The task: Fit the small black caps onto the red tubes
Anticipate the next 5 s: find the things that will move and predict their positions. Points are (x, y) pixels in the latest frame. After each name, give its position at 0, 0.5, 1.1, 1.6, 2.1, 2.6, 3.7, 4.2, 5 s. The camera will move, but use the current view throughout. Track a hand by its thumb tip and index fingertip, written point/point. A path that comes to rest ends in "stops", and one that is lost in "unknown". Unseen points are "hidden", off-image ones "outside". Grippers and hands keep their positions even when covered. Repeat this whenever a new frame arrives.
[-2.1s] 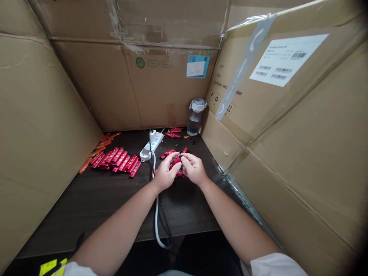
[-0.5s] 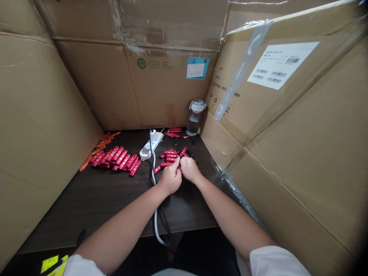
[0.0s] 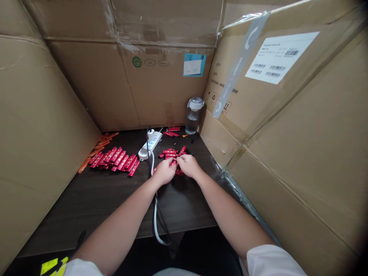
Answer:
left hand: (176, 165)/(178, 161) (177, 158)/(176, 155) (178, 161)/(178, 157) (178, 164)/(181, 161) (173, 163)/(182, 162) (170, 161)/(176, 158) (136, 162)/(129, 159) (138, 168)/(133, 158) (137, 167)/(134, 159)
right hand: (178, 158)/(180, 166) (177, 159)/(177, 160) (177, 162)/(178, 161) (176, 165)/(178, 165) (178, 167)/(179, 169) (183, 153)/(185, 155) (181, 156)/(182, 158) stops

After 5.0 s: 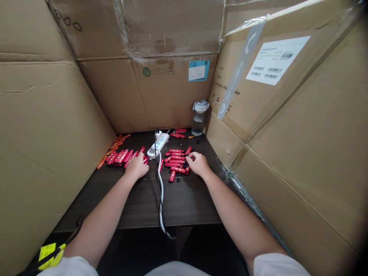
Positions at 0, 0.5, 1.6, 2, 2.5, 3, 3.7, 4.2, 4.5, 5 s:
bunch of red tubes: (144, 160) (175, 156) (179, 162) (181, 166) (180, 165) (180, 165) (175, 160) (173, 160) (174, 161) (178, 161)
left hand: (146, 165)/(144, 158) (184, 157)/(178, 152) (183, 167)/(185, 158) (183, 170)/(186, 157) (182, 170)/(186, 165) (182, 169)/(183, 168) (183, 162)/(179, 158) (181, 161)/(179, 157) (183, 163)/(182, 159) (174, 163)/(180, 157)
right hand: (187, 157)/(188, 159) (190, 150)/(187, 152) (187, 158)/(185, 163) (188, 159)/(187, 163) (187, 158)/(189, 165) (185, 158)/(185, 165) (186, 154)/(184, 155) (181, 160)/(182, 159) (182, 161)/(185, 161) (184, 156)/(187, 157)

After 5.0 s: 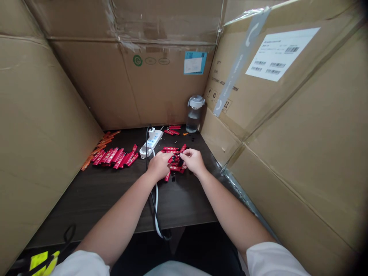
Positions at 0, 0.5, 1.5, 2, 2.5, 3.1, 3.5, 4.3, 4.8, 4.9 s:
single red tube: hidden hidden hidden (186, 154) (179, 155) hidden hidden hidden hidden hidden
left hand: (169, 162)/(175, 156) (174, 158)/(173, 149) (179, 171)/(177, 153) (175, 155)/(168, 153) (179, 161)/(177, 155) (181, 161)/(179, 159) (178, 163)/(179, 154) (175, 169)/(181, 160) (176, 165)/(180, 159) (177, 163)/(179, 158)
right hand: (179, 154)/(182, 156) (179, 153)/(178, 153) (173, 166)/(177, 163) (192, 146)/(193, 143) (183, 151)/(183, 148) (182, 155)/(181, 152) (179, 153)/(179, 153) (179, 156)/(181, 160) (179, 154)/(182, 158) (181, 152)/(182, 158)

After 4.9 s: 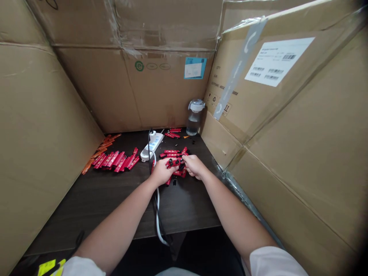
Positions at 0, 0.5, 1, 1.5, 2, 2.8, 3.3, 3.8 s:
left hand: (179, 166)/(180, 161) (178, 164)/(179, 157) (177, 163)/(179, 156) (180, 163)/(180, 157) (177, 163)/(180, 156) (177, 164)/(181, 156) (170, 162)/(175, 155) (178, 161)/(178, 156)
right hand: (182, 155)/(183, 161) (180, 158)/(179, 160) (177, 158)/(179, 158) (180, 157)/(182, 158) (179, 157)/(179, 159) (182, 157)/(186, 159) (183, 150)/(189, 154) (180, 154)/(180, 156)

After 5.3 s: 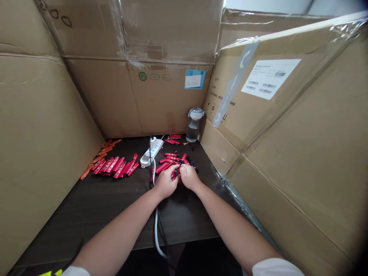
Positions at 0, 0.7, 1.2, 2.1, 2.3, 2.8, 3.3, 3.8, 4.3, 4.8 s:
bunch of red tubes: (175, 172) (173, 170) (173, 170) (171, 166) (170, 167) (170, 168) (171, 169) (172, 171) (173, 173) (171, 169)
left hand: (178, 175)/(181, 166) (179, 173)/(179, 171) (180, 171)/(179, 163) (178, 168)/(174, 165) (177, 167)/(173, 164) (178, 170)/(176, 165) (181, 172)/(178, 167) (180, 175)/(179, 171) (180, 177)/(181, 172) (176, 171)/(176, 170)
right hand: (182, 167)/(183, 173) (179, 165)/(180, 170) (179, 164)/(177, 167) (181, 161)/(178, 167) (178, 164)/(177, 165) (180, 163)/(178, 162) (183, 166)/(180, 168) (183, 170)/(181, 172) (183, 171)/(181, 174) (185, 165)/(184, 169)

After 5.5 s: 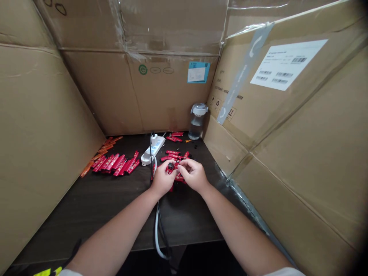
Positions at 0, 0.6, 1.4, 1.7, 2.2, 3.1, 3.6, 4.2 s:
left hand: (179, 168)/(177, 164) (180, 171)/(181, 165) (173, 164)/(174, 159) (176, 167)/(178, 161) (176, 174)/(182, 158) (181, 166)/(183, 171) (182, 168)/(180, 164) (185, 170)/(185, 165)
right hand: (178, 166)/(178, 166) (178, 169)/(181, 169) (185, 158)/(187, 160) (184, 159)/(186, 160) (173, 175)/(173, 171) (182, 167)/(182, 164) (181, 166)/(180, 169) (183, 165)/(185, 171)

